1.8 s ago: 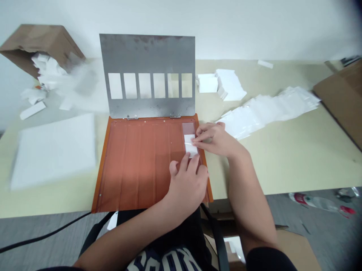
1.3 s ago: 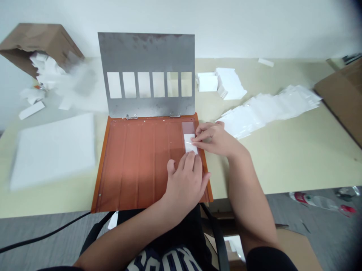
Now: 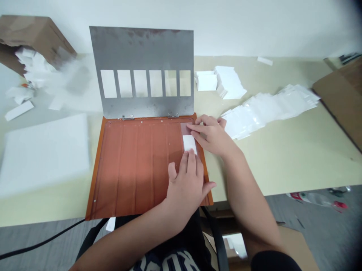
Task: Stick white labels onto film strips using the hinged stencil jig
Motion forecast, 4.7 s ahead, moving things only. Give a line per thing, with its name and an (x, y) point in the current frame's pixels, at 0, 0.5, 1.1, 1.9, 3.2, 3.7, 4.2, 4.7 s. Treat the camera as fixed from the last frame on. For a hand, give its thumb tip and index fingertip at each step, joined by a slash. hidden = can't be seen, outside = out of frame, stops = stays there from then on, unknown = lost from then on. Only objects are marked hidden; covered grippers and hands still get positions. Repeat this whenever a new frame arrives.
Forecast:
left hand: (213, 179)/(198, 157) (213, 177)/(197, 157) (213, 177)/(198, 157) (215, 183)/(197, 159) (215, 186)/(197, 159) stops
right hand: (195, 130)/(187, 129) (192, 136)/(189, 133) (191, 142)/(191, 149) (192, 143)/(191, 151) (195, 141)/(191, 149) (193, 143)/(191, 151) (192, 143)/(192, 152) (193, 144)/(193, 154)

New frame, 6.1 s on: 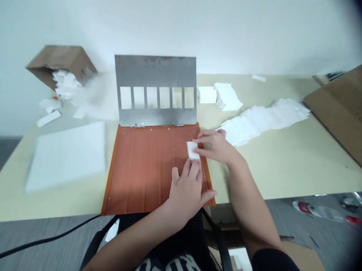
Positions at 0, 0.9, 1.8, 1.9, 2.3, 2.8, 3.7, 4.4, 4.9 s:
white label with clear film wrap: (193, 151) (198, 188) hidden hidden hidden hidden hidden hidden hidden
clear plastic backing sheet: (69, 154) (69, 154) (69, 154) (69, 154) (69, 154) (69, 154) (70, 159) (54, 179) (83, 195)
left hand: (216, 189)/(199, 163) (122, 239)/(129, 224) (73, 185)/(62, 171) (74, 180)/(62, 167) (77, 178)/(67, 166) (77, 180)/(60, 170) (50, 191)/(41, 179) (13, 252)/outside (48, 259)/(52, 249)
right hand: (194, 148)/(193, 144) (202, 187)/(197, 186) outside/(183, 259) outside/(169, 252) (186, 231)/(183, 216) (183, 208)/(175, 212) (166, 233)/(161, 230) (58, 243)/(72, 229) (75, 236)/(89, 226)

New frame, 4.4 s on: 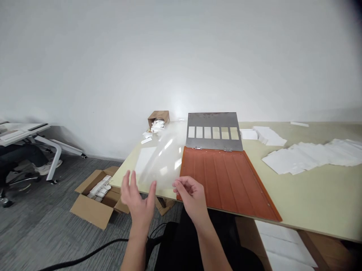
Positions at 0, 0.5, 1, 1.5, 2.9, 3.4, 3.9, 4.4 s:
clear plastic backing sheet: (162, 160) (166, 179) (167, 180) (169, 178) (206, 179) (211, 179) stops
left hand: (152, 182)/(137, 172) (155, 203)/(156, 199) (174, 202)/(175, 192) (173, 196)/(170, 198) (236, 198)/(241, 204) (218, 184)/(216, 190) (210, 180)/(212, 180) (234, 199)/(228, 177)
right hand: (176, 181)/(174, 184) (175, 189)/(175, 193) (177, 194)/(170, 192) (174, 200)/(172, 191) (241, 201)/(235, 202) (248, 190)/(243, 195) (246, 192)/(246, 186) (251, 196)/(251, 187)

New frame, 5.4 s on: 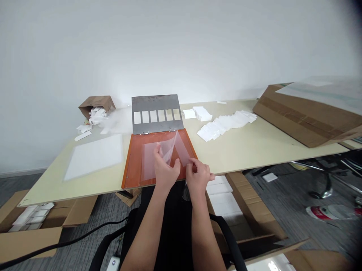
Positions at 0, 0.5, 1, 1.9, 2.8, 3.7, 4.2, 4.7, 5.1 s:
clear plastic backing sheet: (160, 156) (162, 154) (160, 153) (155, 152) (155, 154) (154, 150) (155, 153) (156, 152) (153, 150)
translucent film strip: hidden hidden hidden hidden (167, 155) (170, 153) (174, 151) stops
left hand: (178, 159)/(161, 144) (178, 153)/(162, 144) (177, 153)/(158, 141) (169, 165)/(153, 149) (174, 166)/(155, 150) (168, 167)/(147, 150) (170, 161)/(145, 148) (168, 160)/(146, 148) (165, 159)/(142, 149)
right hand: (191, 164)/(189, 161) (195, 164)/(192, 161) (196, 165)/(193, 161) (185, 161)/(186, 155) (174, 160)/(173, 163) (179, 159)/(178, 162) (183, 163)/(182, 166) (186, 165)/(185, 167) (185, 165)/(185, 161)

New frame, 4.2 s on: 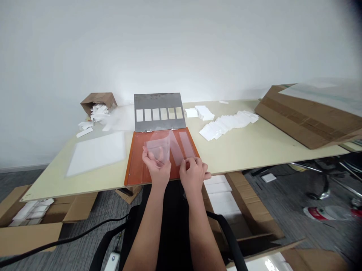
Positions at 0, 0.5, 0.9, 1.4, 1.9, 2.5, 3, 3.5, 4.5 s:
clear plastic backing sheet: (158, 151) (160, 150) (156, 147) (152, 146) (155, 146) (152, 147) (153, 147) (154, 150) (147, 151)
left hand: (174, 159)/(148, 145) (171, 157)/(149, 145) (168, 157)/(145, 146) (165, 159)/(140, 147) (169, 163)/(144, 148) (170, 165)/(144, 148) (169, 166)/(144, 149) (172, 167)/(148, 150) (167, 166)/(136, 149)
right hand: (186, 162)/(185, 164) (188, 164)/(187, 165) (188, 163)/(187, 159) (180, 160)/(181, 158) (162, 163)/(166, 161) (166, 161)/(164, 164) (162, 162)/(166, 164) (166, 163)/(168, 164) (170, 161)/(168, 163)

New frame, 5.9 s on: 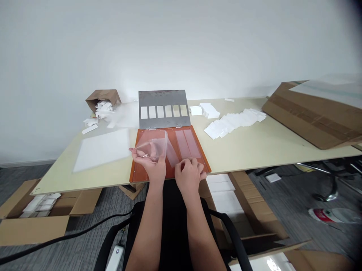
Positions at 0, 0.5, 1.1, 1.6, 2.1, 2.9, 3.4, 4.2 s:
clear plastic backing sheet: (153, 147) (153, 147) (152, 145) (139, 142) (134, 143) (127, 144) (129, 139) (127, 140)
left hand: (168, 150)/(136, 145) (165, 148)/(134, 144) (162, 150)/(132, 146) (144, 146)/(101, 146) unknown
right hand: (181, 165)/(179, 166) (185, 167)/(184, 168) (185, 168)/(184, 169) (179, 166)/(177, 163) (177, 163)/(175, 158) (145, 170)/(146, 164) (140, 167)/(142, 167) (140, 167)/(143, 168)

